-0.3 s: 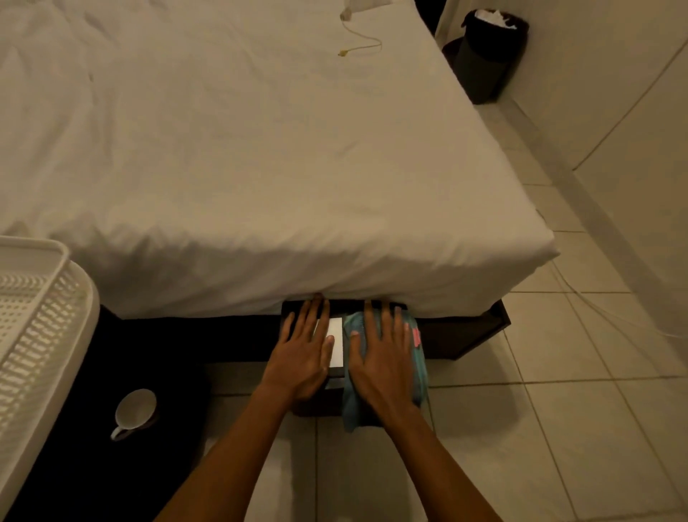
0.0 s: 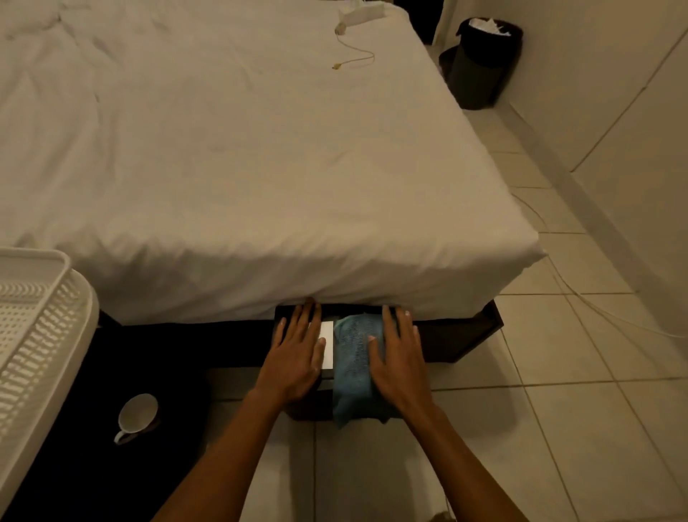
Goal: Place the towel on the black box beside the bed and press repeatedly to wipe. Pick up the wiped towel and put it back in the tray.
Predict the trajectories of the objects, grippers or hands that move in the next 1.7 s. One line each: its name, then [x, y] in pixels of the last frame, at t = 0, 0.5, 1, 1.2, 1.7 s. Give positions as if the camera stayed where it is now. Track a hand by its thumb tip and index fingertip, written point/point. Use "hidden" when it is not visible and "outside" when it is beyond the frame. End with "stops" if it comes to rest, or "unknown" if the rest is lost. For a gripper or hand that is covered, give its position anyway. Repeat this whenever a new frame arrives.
blue towel: [368, 368] [374, 368] [380, 365] [383, 360] [286, 294]
left hand: [323, 338]/[316, 302] [358, 331]/[338, 323] [357, 335]/[348, 327] [348, 336]/[344, 321] [210, 249]/[226, 232]
right hand: [371, 334]/[388, 305] [385, 334]/[399, 341] [395, 332]/[397, 318] [402, 331]/[400, 312] [336, 262]/[333, 233]

